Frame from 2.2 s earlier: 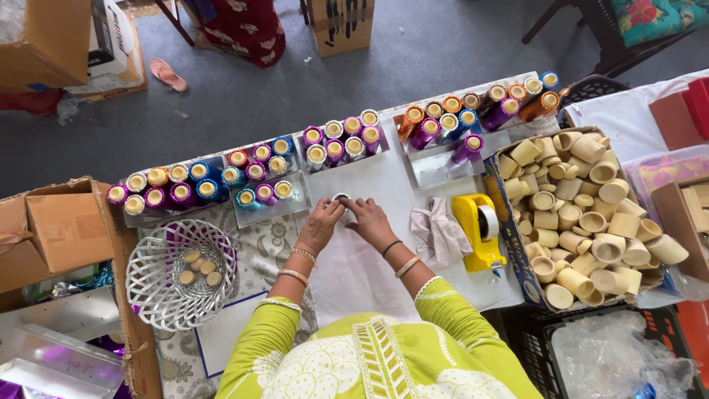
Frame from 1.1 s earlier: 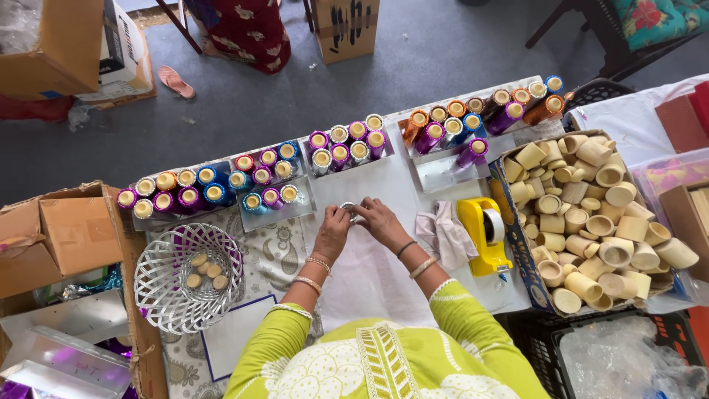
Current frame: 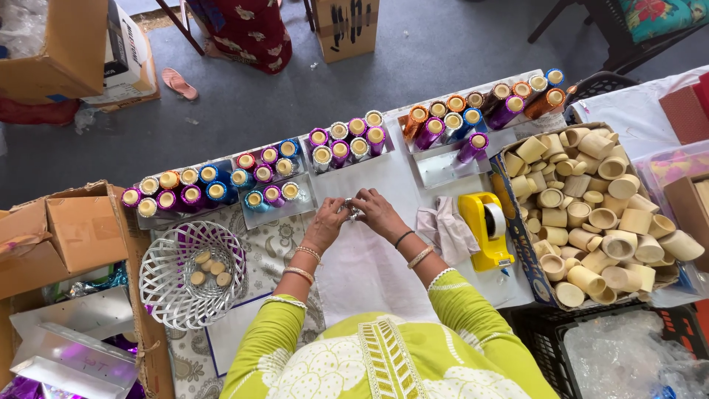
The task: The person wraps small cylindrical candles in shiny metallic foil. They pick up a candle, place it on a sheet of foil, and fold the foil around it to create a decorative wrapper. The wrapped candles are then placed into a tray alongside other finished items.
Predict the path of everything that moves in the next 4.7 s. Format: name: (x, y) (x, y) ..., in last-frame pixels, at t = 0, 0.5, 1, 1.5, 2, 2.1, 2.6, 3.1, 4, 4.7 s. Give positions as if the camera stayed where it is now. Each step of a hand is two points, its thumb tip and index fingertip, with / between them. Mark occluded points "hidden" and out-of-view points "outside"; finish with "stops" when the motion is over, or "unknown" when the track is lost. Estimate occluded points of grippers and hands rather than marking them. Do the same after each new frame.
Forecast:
right hand: (356, 219)/(351, 205) (357, 217)/(354, 210) (357, 218)/(354, 212) (357, 218)/(355, 213) (366, 209)/(353, 203) (364, 211)/(355, 206) (352, 203)/(353, 199) (352, 199)/(353, 195) (352, 212)/(353, 205) (351, 211)/(349, 200)

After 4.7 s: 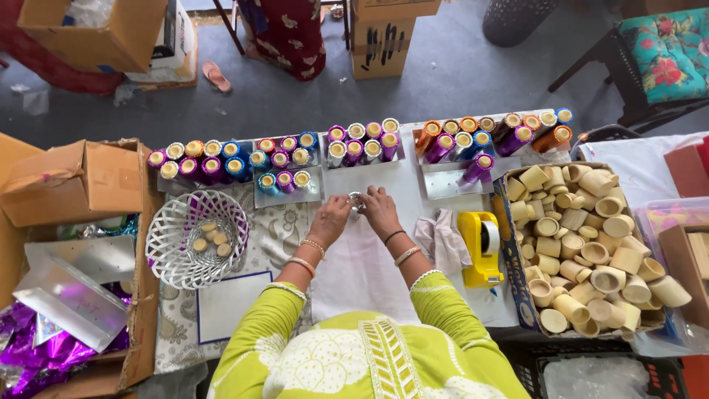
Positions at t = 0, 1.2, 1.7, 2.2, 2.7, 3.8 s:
silver foil-wrapped candle: (356, 202) (357, 212) (359, 211) (359, 211) (363, 216) (364, 218)
small round wooden cap: hidden hidden (203, 228) (345, 213) (365, 212) (366, 215)
left hand: (344, 210)/(352, 200) (211, 239)/(204, 232) (208, 230)/(206, 223) (344, 216)/(344, 207) (365, 210)/(365, 206) (369, 227)/(369, 211)
right hand: (359, 210)/(358, 199) (363, 217)/(363, 214) (364, 232)/(363, 211) (406, 279)/(407, 266) (406, 280)/(411, 270) (486, 258)/(489, 250)

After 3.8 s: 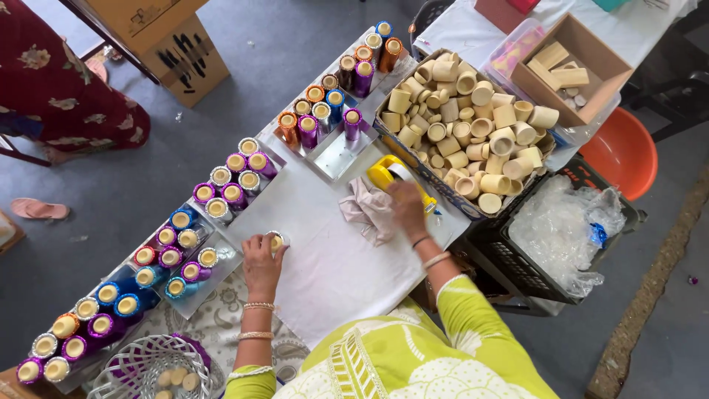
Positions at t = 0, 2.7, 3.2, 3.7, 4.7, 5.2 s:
handful of wooden caps: hidden hidden hidden (383, 195) (244, 325) outside
left hand: (286, 248)/(274, 236) (163, 384)/(159, 377) (225, 322)/(222, 315) (295, 279)/(310, 270) (227, 318)/(239, 302) outside/(118, 389)
right hand: (393, 196)/(390, 189) (417, 164)/(421, 169) (432, 150)/(430, 152) (382, 181)/(377, 179) (273, 317)/(256, 303) (428, 166)/(427, 165)

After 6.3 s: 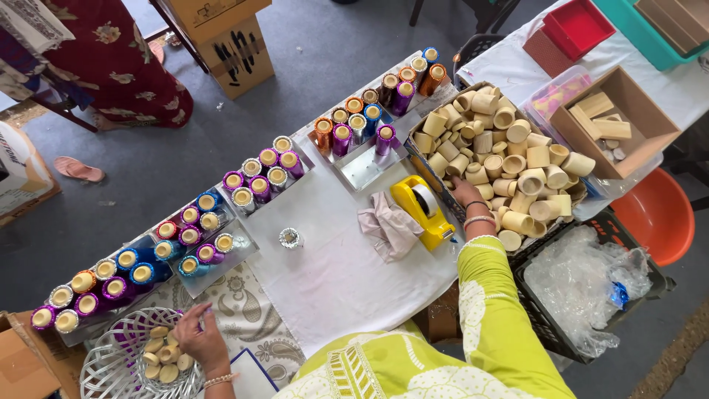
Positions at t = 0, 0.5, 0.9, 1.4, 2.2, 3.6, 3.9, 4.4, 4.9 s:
small round wooden cap: hidden hidden hidden hidden (336, 276) (288, 234) (284, 235) (197, 294) hidden
small round wooden cap: hidden hidden hidden hidden (329, 244) (314, 261) (316, 244) (279, 234) (277, 236)
left hand: (210, 310)/(209, 305) (236, 303)/(236, 295) (254, 294)/(255, 286) (260, 295)/(261, 288) (323, 269)/(329, 259) (288, 231)/(282, 228) (294, 242)/(281, 228) (209, 291)/(192, 289) (170, 359)/(148, 361)
right hand: (443, 190)/(450, 176) (451, 188)/(455, 180) (449, 190)/(452, 185) (460, 181)/(465, 177) (318, 243)/(320, 248) (314, 262)/(311, 252) (315, 255)/(312, 235) (283, 245)/(276, 226) (282, 242)/(276, 231)

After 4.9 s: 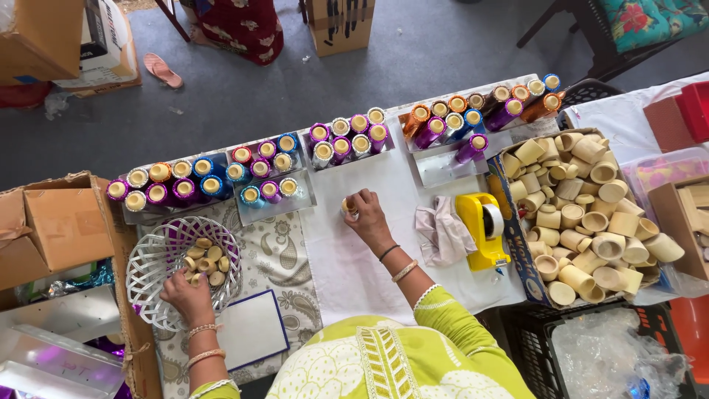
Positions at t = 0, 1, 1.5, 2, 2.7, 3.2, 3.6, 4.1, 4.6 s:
silver foil-wrapped candle: (350, 208) (354, 209) (353, 208) (353, 206) (355, 202) (348, 206) (350, 205) (362, 204) (451, 165)
small round wooden cap: (348, 204) (354, 207) (352, 205) (354, 203) (357, 200) (351, 202) (351, 203) (363, 202) (453, 163)
left hand: (205, 274)/(188, 268) (349, 204)/(350, 201) (356, 214)/(352, 196) (358, 212)/(354, 196) (359, 211)/(356, 192) (323, 214)/(316, 198) (357, 220)/(348, 190) (366, 212)/(366, 180) (448, 175)/(461, 140)
right hand: (349, 212)/(349, 199) (354, 216)/(355, 199) (358, 220)/(361, 195) (372, 226)/(375, 207) (390, 241)/(391, 226) (386, 246)/(388, 229) (384, 251)/(388, 230) (387, 254)/(392, 235) (390, 257)/(395, 238)

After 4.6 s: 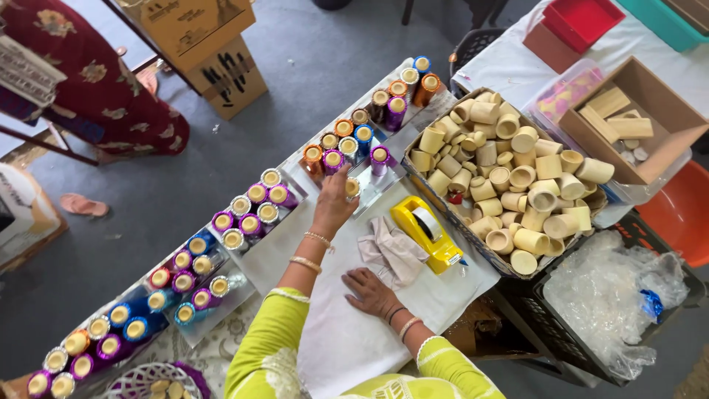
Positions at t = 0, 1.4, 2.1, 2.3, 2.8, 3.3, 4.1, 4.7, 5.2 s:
silver foil sheet: hidden hidden hidden hidden hidden outside outside (290, 329) (312, 345)
left hand: (356, 198)/(348, 164) (333, 348)/(331, 326) outside outside outside outside outside (298, 353)/(291, 347) (300, 331)/(288, 316)
right hand: (347, 296)/(343, 276) (347, 293)/(342, 275) (341, 286)/(335, 270) (347, 284)/(340, 268) (365, 267)/(359, 251) (370, 259)/(365, 245) (318, 295)/(313, 291) (304, 306)/(296, 290) (317, 328)/(306, 316)

